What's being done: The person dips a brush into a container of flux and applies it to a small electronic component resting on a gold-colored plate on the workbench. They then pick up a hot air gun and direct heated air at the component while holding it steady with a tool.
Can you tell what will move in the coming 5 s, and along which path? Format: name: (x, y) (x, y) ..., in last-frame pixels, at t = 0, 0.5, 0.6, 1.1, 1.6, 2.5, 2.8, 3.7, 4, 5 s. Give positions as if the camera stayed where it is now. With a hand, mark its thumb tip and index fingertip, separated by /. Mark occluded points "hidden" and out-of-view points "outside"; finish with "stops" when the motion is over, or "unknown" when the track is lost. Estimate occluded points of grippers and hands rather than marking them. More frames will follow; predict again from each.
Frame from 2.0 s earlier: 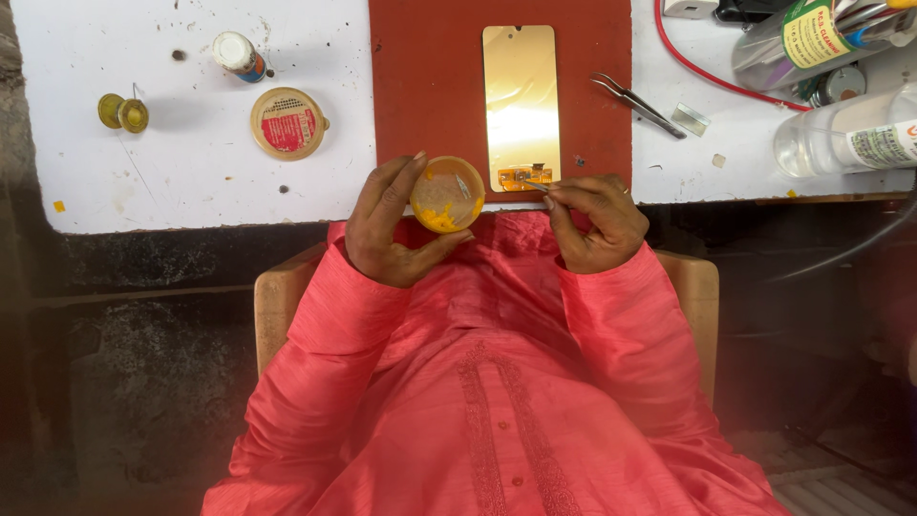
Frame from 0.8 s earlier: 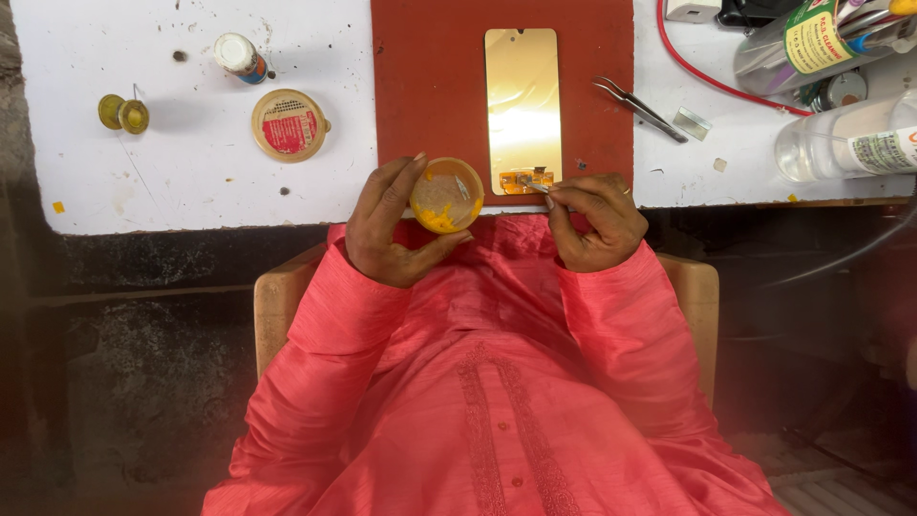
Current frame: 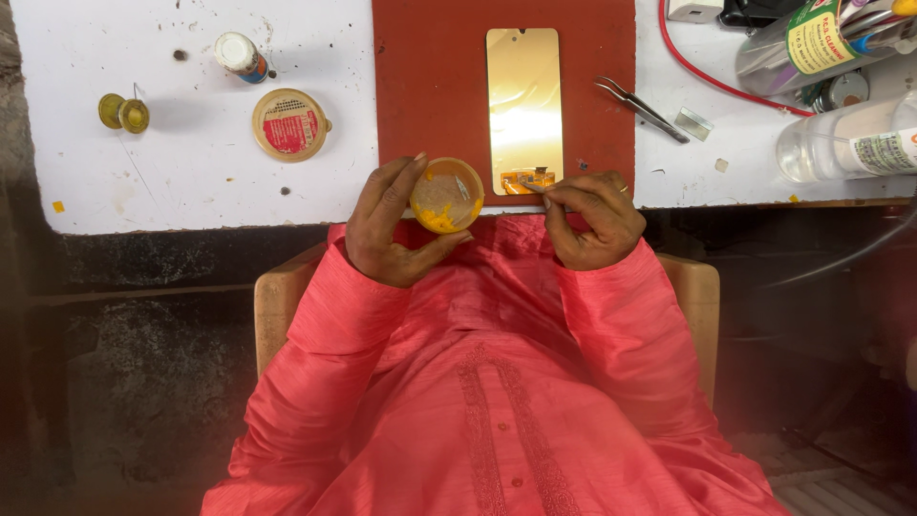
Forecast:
thin metal blade applicator: (536, 188) (538, 186) (536, 188) (544, 186) (545, 187) (538, 186) (540, 186) (547, 185) (520, 213) (509, 204)
right hand: (550, 193)/(551, 190) (554, 193)/(553, 188) (551, 196)/(551, 193) (558, 199)/(555, 196) (563, 197)/(562, 197) (557, 199)/(550, 195) (560, 196)/(553, 193) (562, 197)/(561, 195) (531, 222)/(537, 216) (529, 199)/(530, 190)

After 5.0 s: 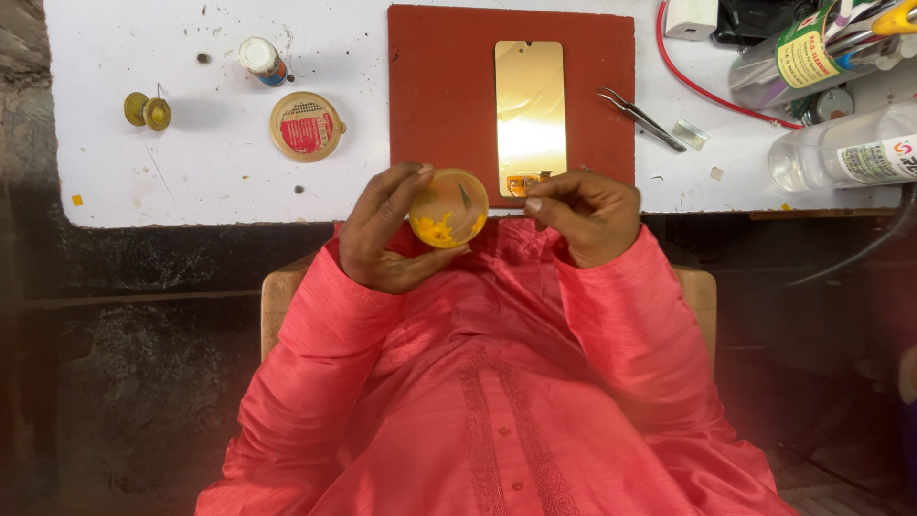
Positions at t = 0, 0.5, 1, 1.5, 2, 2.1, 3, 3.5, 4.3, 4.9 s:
open yellow flux tub: (449, 209) (456, 202) (449, 197) (465, 211) (439, 215) (396, 202) (212, 139) stops
thin metal blade applicator: (514, 206) (491, 198) (535, 191) (491, 209) (530, 188) (541, 173) (311, 117) stops
small orange-labeled paste jar: (271, 70) (271, 70) (271, 70) (271, 70) (271, 70) (271, 70) (271, 70) (271, 70) (271, 70) (239, 54)
small white jar cap: (256, 54) (256, 54) (256, 54) (256, 54) (256, 54) (256, 54) (256, 54) (256, 54) (256, 54) (237, 32)
left hand: (466, 250)/(428, 171) (472, 249)/(431, 158) (465, 239)/(422, 153) (478, 246)/(446, 176) (456, 253)/(410, 179) (422, 236)/(358, 176) (273, 153)/(157, 138) (249, 161)/(152, 144) (219, 145)/(180, 111) (266, 51)/(228, 16)
right hand: (534, 202)/(535, 193) (510, 212)/(515, 205) (548, 215)/(555, 204) (518, 204)/(516, 194) (547, 186)/(551, 178) (564, 178)/(569, 167) (324, 121)/(330, 107) (487, 206)/(484, 193) (660, 189)/(671, 181) (667, 217)/(673, 207)

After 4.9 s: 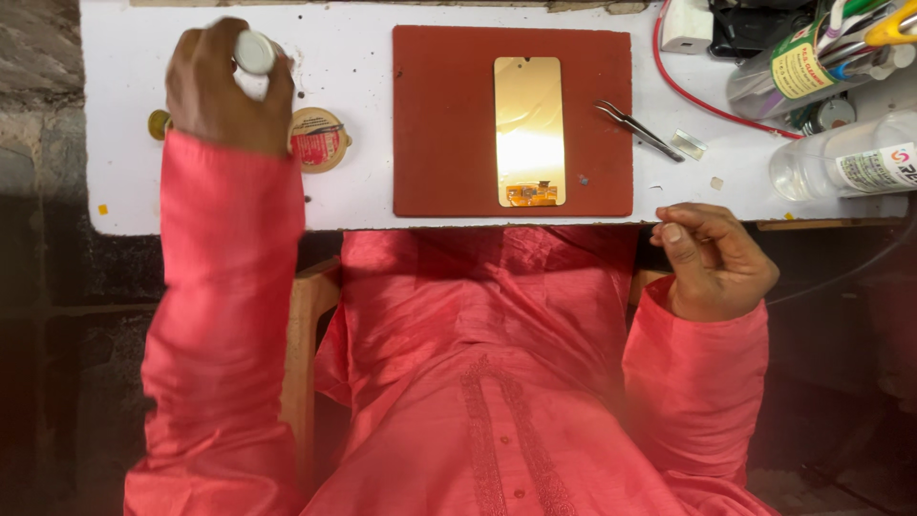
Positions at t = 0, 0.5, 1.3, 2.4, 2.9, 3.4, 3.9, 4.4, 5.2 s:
thin metal blade applicator: (322, 129) (322, 129) (322, 129) (322, 129) (319, 122) hidden hidden hidden (492, 227)
small orange-labeled paste jar: (255, 72) (481, 290) (459, 293) (337, 243) (342, 258) (349, 257) (397, 258) (402, 256) (408, 237)
small white jar cap: (254, 52) (495, 286) (474, 292) (403, 167) stops
left hand: (281, 68)/(245, 37) (480, 305)/(492, 262) (447, 258)/(460, 278) (295, 243)/(335, 222) (292, 245)/(353, 241) (300, 238)/(363, 244) (369, 248)/(405, 240) (395, 257)/(407, 232) (371, 228)/(412, 218)
right hand: (667, 224)/(672, 214) (485, 305)/(494, 261) (481, 308)/(462, 303) (391, 183)/(393, 148) (335, 132)/(343, 130) (406, 201)/(398, 194) (431, 273)/(420, 257) (432, 274)/(418, 256) (519, 235)/(516, 217)

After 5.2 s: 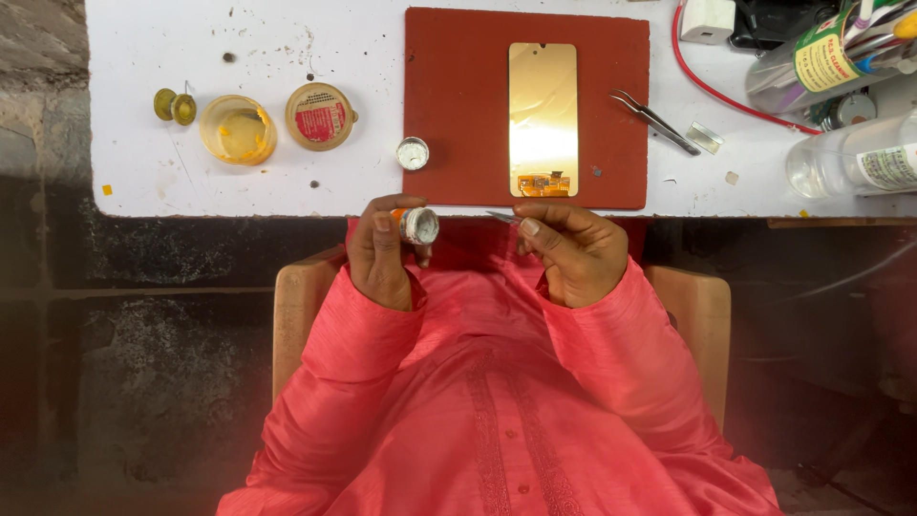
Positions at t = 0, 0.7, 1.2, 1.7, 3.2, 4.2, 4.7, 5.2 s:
thin metal blade applicator: (502, 216) (503, 222) (504, 225) (484, 240) (562, 194) (558, 188) stops
small orange-labeled paste jar: (415, 225) (451, 244) (438, 221) (460, 233) hidden hidden hidden hidden
left hand: (377, 214)/(419, 206) (442, 241)/(456, 219) (410, 210)/(439, 198) (438, 219)/(463, 213) (512, 201)/(520, 183) stops
right hand: (528, 226)/(526, 207) (483, 262)/(478, 255) (534, 235)/(531, 222) (503, 250)/(502, 240) (570, 205)/(575, 201) (570, 204)/(571, 196) stops

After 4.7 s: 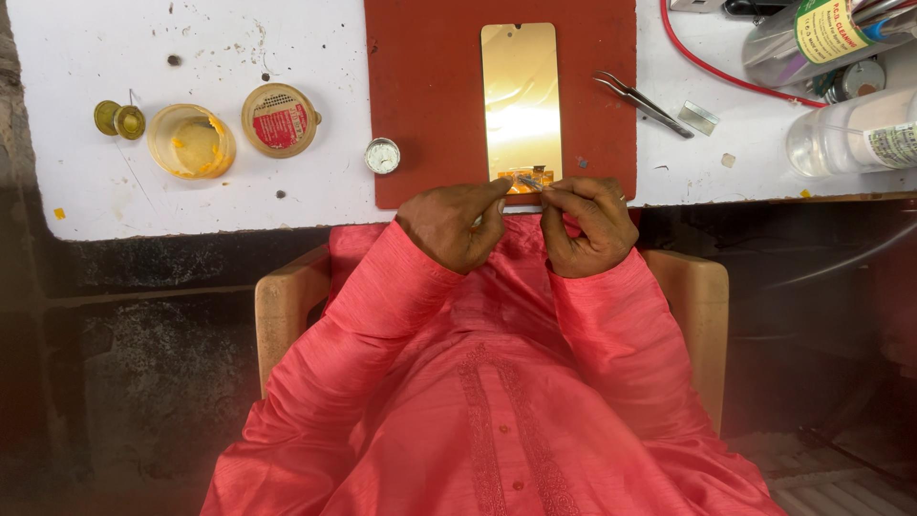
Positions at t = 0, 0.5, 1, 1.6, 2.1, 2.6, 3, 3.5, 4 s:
thin metal blade applicator: (533, 185) (531, 187) (535, 186) (530, 189) (536, 184) (529, 189) (548, 195) (482, 218) (370, 121)
small orange-labeled paste jar: hidden hidden hidden hidden hidden hidden hidden (458, 200) (267, 86)
left hand: (495, 201)/(504, 180) (494, 202)/(502, 179) (493, 202)/(501, 182) (493, 202)/(502, 182) (493, 204)/(501, 181) (494, 202)/(502, 181) (490, 196)/(497, 174) (425, 167)/(469, 180) (287, 98)/(238, 58)
right hand: (548, 197)/(548, 190) (550, 201)/(548, 195) (555, 199)/(554, 193) (550, 203)/(548, 195) (554, 197)/(553, 192) (552, 203)/(548, 196) (563, 204)/(568, 198) (503, 228)/(503, 218) (383, 118)/(383, 103)

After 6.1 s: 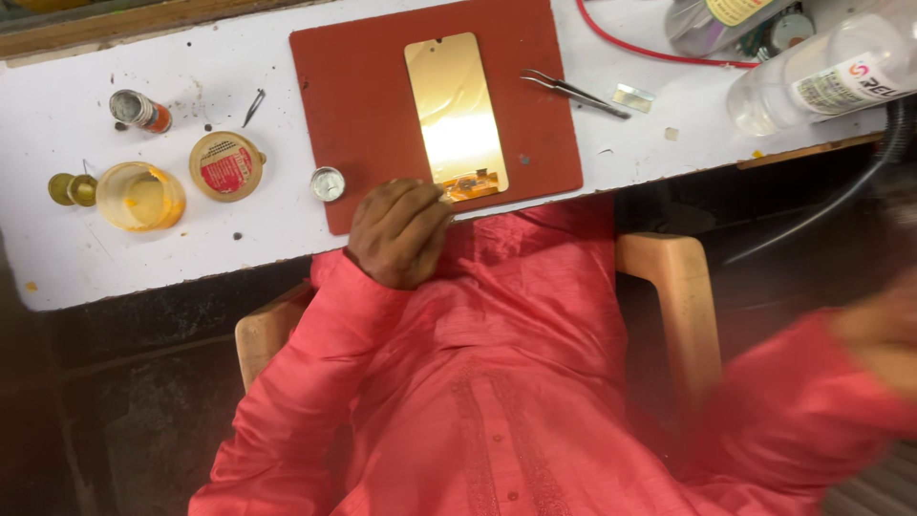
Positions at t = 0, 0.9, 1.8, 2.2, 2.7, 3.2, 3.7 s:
left hand: (442, 213)/(442, 204) (454, 179)/(447, 177) stops

